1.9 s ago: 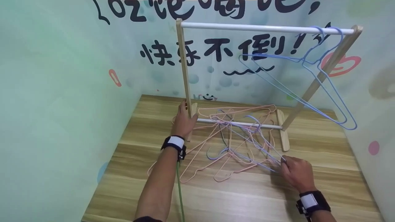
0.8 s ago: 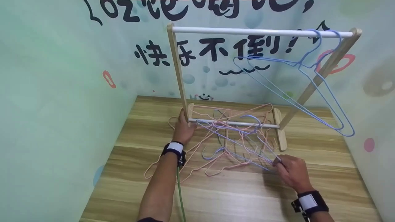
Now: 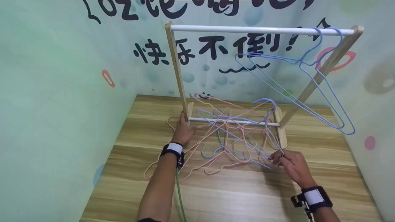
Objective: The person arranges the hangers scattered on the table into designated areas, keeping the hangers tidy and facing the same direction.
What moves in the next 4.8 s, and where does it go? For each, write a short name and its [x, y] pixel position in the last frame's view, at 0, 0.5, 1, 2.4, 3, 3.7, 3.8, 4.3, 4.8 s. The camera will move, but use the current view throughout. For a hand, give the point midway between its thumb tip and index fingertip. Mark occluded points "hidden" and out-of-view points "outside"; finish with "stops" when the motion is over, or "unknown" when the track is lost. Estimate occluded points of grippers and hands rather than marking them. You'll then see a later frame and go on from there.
blue wire hanger: [248, 131] [243, 129] [244, 124] [249, 130] [249, 133] [235, 145] [233, 147] [237, 142] [235, 140]

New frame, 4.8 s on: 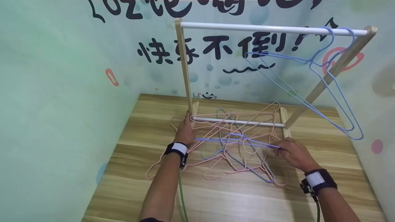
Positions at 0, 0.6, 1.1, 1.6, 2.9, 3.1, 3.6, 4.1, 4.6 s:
blue wire hanger: [238, 141] [246, 139] [243, 149] [244, 143] [293, 78] [298, 74] [296, 74] [295, 77] [295, 78]
right hand: [275, 147] [279, 152] [278, 162] [280, 157] [330, 116] [336, 112] [332, 110] [328, 111] [322, 112]

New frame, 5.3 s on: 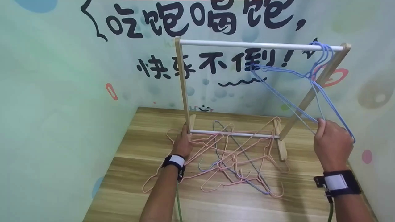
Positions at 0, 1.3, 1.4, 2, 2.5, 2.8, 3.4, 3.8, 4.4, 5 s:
right hand: [320, 124] [321, 116] [322, 116] [291, 134] [261, 163] [255, 172] [256, 182] [253, 181] [255, 183] [258, 181]

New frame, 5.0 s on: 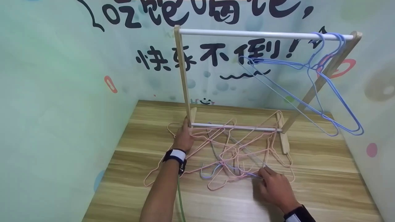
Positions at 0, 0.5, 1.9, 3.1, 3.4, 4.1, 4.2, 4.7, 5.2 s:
blue wire hanger: [231, 159] [231, 160] [242, 157] [266, 137] [272, 126] [273, 122] [273, 120] [277, 114] [280, 101]
right hand: [260, 175] [256, 172] [288, 162] [321, 140] [329, 135] [315, 137] [316, 136] [321, 131] [328, 121]

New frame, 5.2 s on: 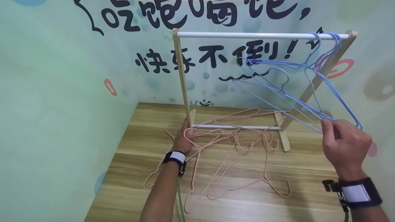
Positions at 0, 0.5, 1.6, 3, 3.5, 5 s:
blue wire hanger: [279, 102] [284, 84] [288, 78] [277, 81] [279, 82] [286, 85]
right hand: [326, 121] [332, 109] [326, 100] [313, 99] [315, 99] [312, 108]

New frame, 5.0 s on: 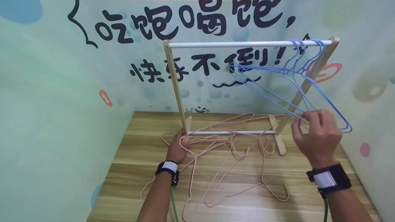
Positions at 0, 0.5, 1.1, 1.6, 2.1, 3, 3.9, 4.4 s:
left hand: [184, 133] [177, 132] [181, 131] [185, 131] [185, 132] [203, 131] [235, 130] [238, 134]
right hand: [302, 112] [278, 130] [284, 131] [283, 126] [279, 127] [279, 131] stops

